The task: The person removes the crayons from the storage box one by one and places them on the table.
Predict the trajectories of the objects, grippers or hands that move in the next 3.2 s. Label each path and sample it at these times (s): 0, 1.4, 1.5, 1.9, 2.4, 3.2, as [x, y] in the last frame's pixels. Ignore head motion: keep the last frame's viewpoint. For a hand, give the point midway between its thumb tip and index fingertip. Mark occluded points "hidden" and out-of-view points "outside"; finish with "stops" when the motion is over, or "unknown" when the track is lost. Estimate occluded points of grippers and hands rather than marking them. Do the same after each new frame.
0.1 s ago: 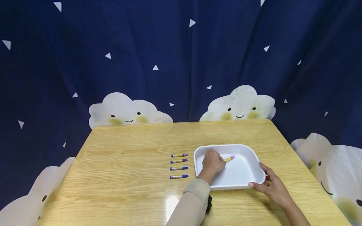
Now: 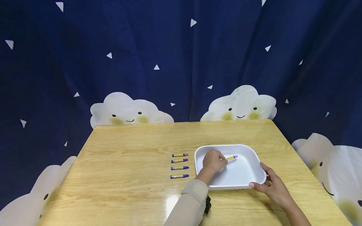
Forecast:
pink crayon with yellow wrapper: [229, 159] [221, 173] [219, 174] [208, 177] [191, 182] [180, 186]
left hand: [227, 161] [212, 173] [211, 174] [200, 178] [185, 184] [174, 186]

